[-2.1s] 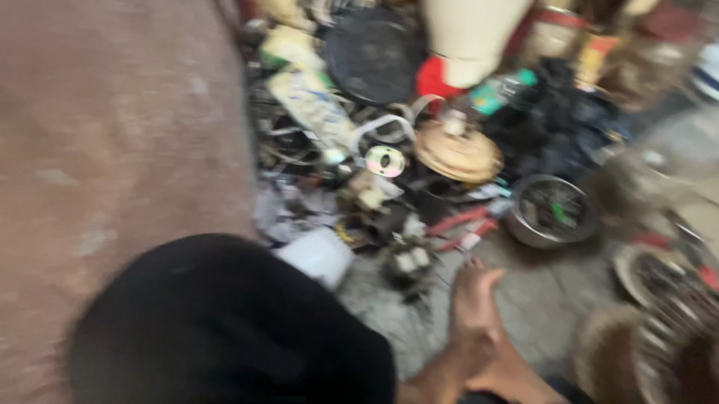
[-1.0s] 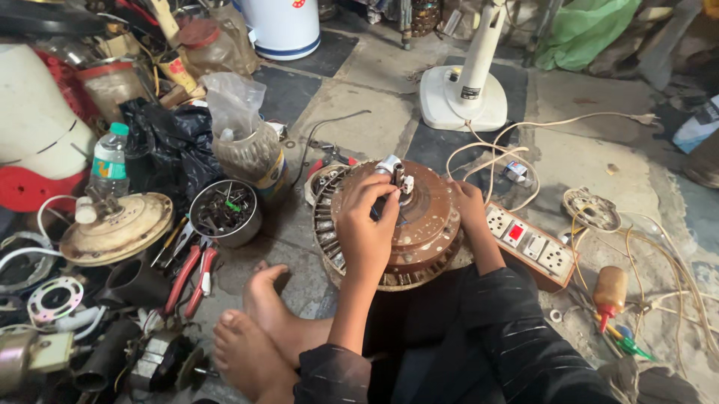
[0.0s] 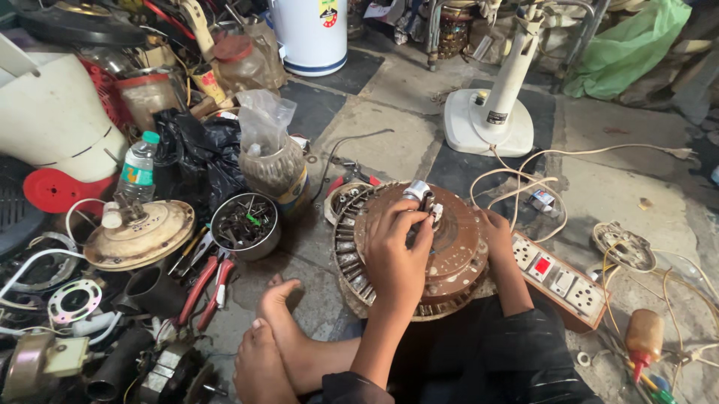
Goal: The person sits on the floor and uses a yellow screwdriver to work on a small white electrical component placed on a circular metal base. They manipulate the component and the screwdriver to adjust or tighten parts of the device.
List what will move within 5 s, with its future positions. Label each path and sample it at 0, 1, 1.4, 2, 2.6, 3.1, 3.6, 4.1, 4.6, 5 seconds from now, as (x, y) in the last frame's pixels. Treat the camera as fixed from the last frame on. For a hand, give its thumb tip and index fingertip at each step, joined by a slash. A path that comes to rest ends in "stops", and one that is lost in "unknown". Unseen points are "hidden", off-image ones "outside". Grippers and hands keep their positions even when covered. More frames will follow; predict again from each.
yellow screwdriver: hidden hidden hidden hidden outside outside outside outside (482, 257) (480, 259)
round brown fan motor with white connector: (416, 246) (429, 260) (442, 254) (470, 242) (461, 237) (465, 236) (454, 242) (419, 239) (408, 237) (407, 230)
left hand: (429, 222)/(422, 218) (434, 225)/(429, 225) (439, 223)/(433, 223) (443, 232)/(445, 228) (438, 231)/(433, 233) (453, 237)/(448, 238) (448, 235)/(443, 234) (441, 224)/(436, 221) (426, 226)/(421, 218) (422, 224)/(419, 215)
right hand: (477, 209)/(469, 215) (336, 380)/(337, 372) outside outside outside outside outside (647, 356)/(672, 332) (488, 261)/(534, 253) (486, 262)/(533, 256)

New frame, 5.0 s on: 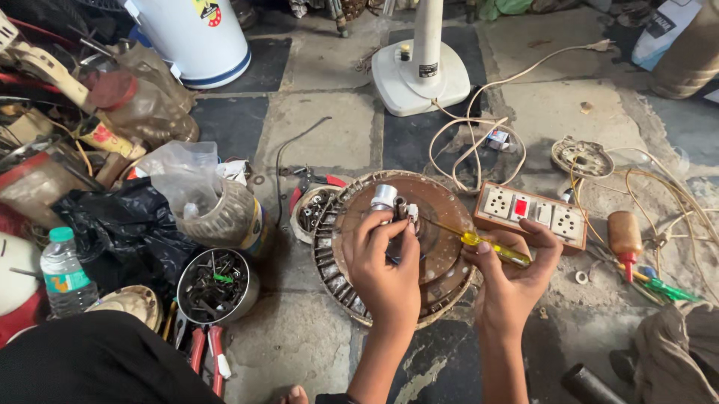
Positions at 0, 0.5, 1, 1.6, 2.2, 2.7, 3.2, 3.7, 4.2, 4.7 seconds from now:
yellow screwdriver: (474, 240) (475, 237) (480, 222) (482, 222) (482, 222) (482, 221) (478, 220) (480, 220) (483, 220) (498, 226)
right hand: (483, 244)/(526, 224) (483, 240)/(522, 222) (498, 220)/(513, 214) (494, 222)/(511, 208) (497, 216)/(509, 211) (488, 217)/(505, 203) (487, 217)/(507, 204) (482, 223)/(500, 204) (500, 204)/(524, 196) (533, 217)/(524, 219)

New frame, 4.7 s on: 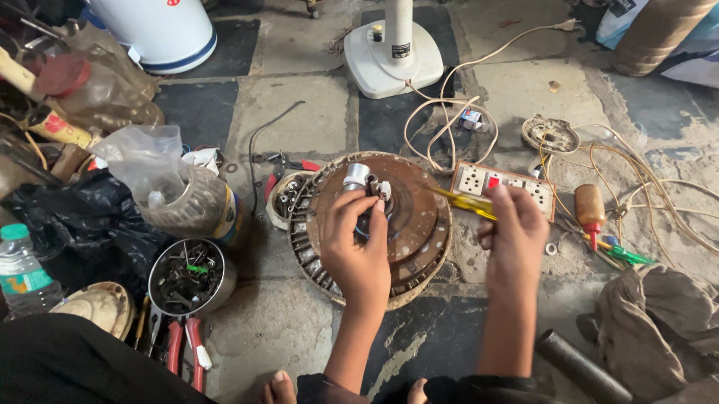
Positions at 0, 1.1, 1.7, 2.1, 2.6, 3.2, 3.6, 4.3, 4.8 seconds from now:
yellow screwdriver: (466, 203) (424, 232) (418, 190) (464, 189) (461, 194) (464, 220) (472, 199) (457, 221) (448, 235)
round brown fan motor with white connector: (372, 226) (364, 235) (364, 234) (360, 235) (363, 235) (365, 236) (368, 235) (379, 235) (369, 231)
left hand: (378, 206)/(372, 201) (387, 233)/(383, 212) (383, 228)/(379, 216) (380, 220)/(373, 212) (383, 214)/(376, 214) (384, 212)/(377, 212) (388, 214)/(380, 206) (380, 210)/(375, 203) (378, 214)/(371, 209)
right hand: (497, 192)/(490, 194) (404, 220)/(404, 206) (403, 208)/(405, 218) (439, 185)/(433, 205) (439, 187)/(430, 204) (450, 185)/(438, 203) (495, 187)/(508, 176) (468, 222)/(490, 214) (459, 239)/(487, 236)

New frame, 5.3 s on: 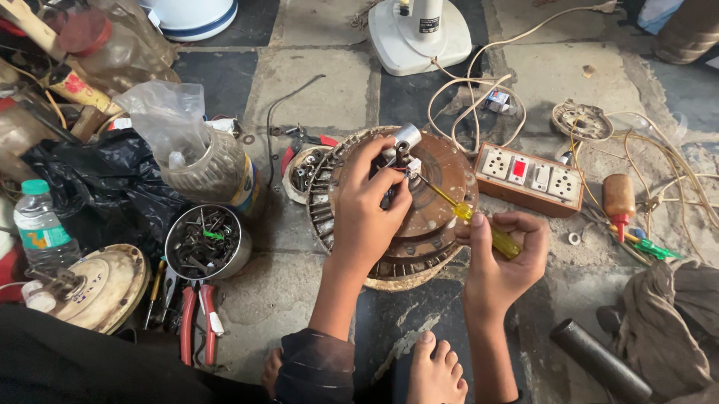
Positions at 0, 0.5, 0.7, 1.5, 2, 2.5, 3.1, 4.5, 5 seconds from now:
yellow screwdriver: (467, 213) (466, 210) (467, 207) (478, 203) (474, 204) (475, 200) (479, 198) (475, 203) (479, 205)
right hand: (482, 217)/(503, 219) (481, 215)/(500, 216) (502, 206)/(505, 209) (493, 204)/(511, 191) (496, 209)/(494, 205) (483, 207)/(496, 206) (485, 214)/(517, 189) (484, 211)/(496, 191) (496, 209)/(510, 206)

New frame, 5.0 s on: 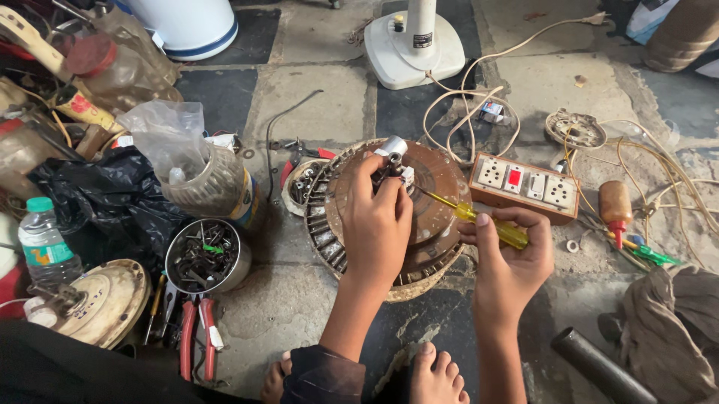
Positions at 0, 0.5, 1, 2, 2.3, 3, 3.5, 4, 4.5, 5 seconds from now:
yellow screwdriver: (470, 214) (467, 213) (469, 210) (462, 213) (485, 212) (473, 218) (425, 221) (423, 201) (456, 179) (431, 211)
round brown fan motor with white connector: (388, 212) (388, 211) (386, 213) (388, 213) (387, 213) (386, 212) (384, 214) (383, 214) (378, 212) (368, 214)
left hand: (402, 189)/(398, 181) (402, 188)/(398, 182) (400, 190)/(396, 183) (402, 190)/(398, 182) (401, 189)/(397, 182) (395, 202)/(392, 192) (395, 202)/(392, 193) (394, 201)/(391, 191) stops
right hand: (486, 218)/(500, 214) (480, 217)/(496, 213) (479, 226)/(498, 201) (476, 216)/(480, 207) (503, 226)/(513, 217) (439, 218)/(444, 200) (411, 221)/(419, 200) (418, 206)/(409, 183) (436, 191)/(437, 166) (430, 206)/(416, 183)

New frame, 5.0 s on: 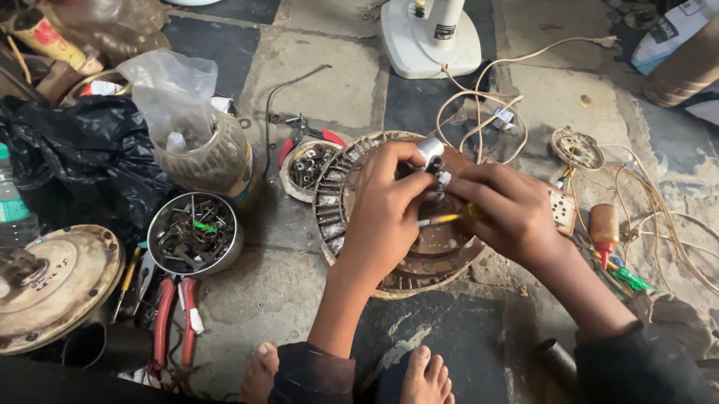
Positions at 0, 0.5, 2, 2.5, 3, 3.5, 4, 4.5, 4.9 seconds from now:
yellow screwdriver: (463, 214) (480, 175) (508, 222) (530, 218) (515, 197) (495, 184) (488, 185) (486, 188) (497, 190)
round brown fan motor with white connector: (399, 210) (399, 207) (414, 207) stops
left hand: (423, 197)/(429, 183) (422, 202)/(434, 189) (408, 195)/(405, 171) (436, 219)/(438, 201) (453, 218)/(449, 196) (449, 209)/(447, 194) (447, 211)/(447, 195) (446, 212)/(446, 200) (454, 214)/(455, 203)
right hand: (460, 209)/(453, 183) (460, 195)/(459, 209) (473, 231)/(470, 220) (498, 234)/(487, 227) (472, 214)/(465, 204) (462, 204)/(479, 181) (460, 206)/(472, 181) (460, 210)/(466, 184) (473, 208)/(479, 186)

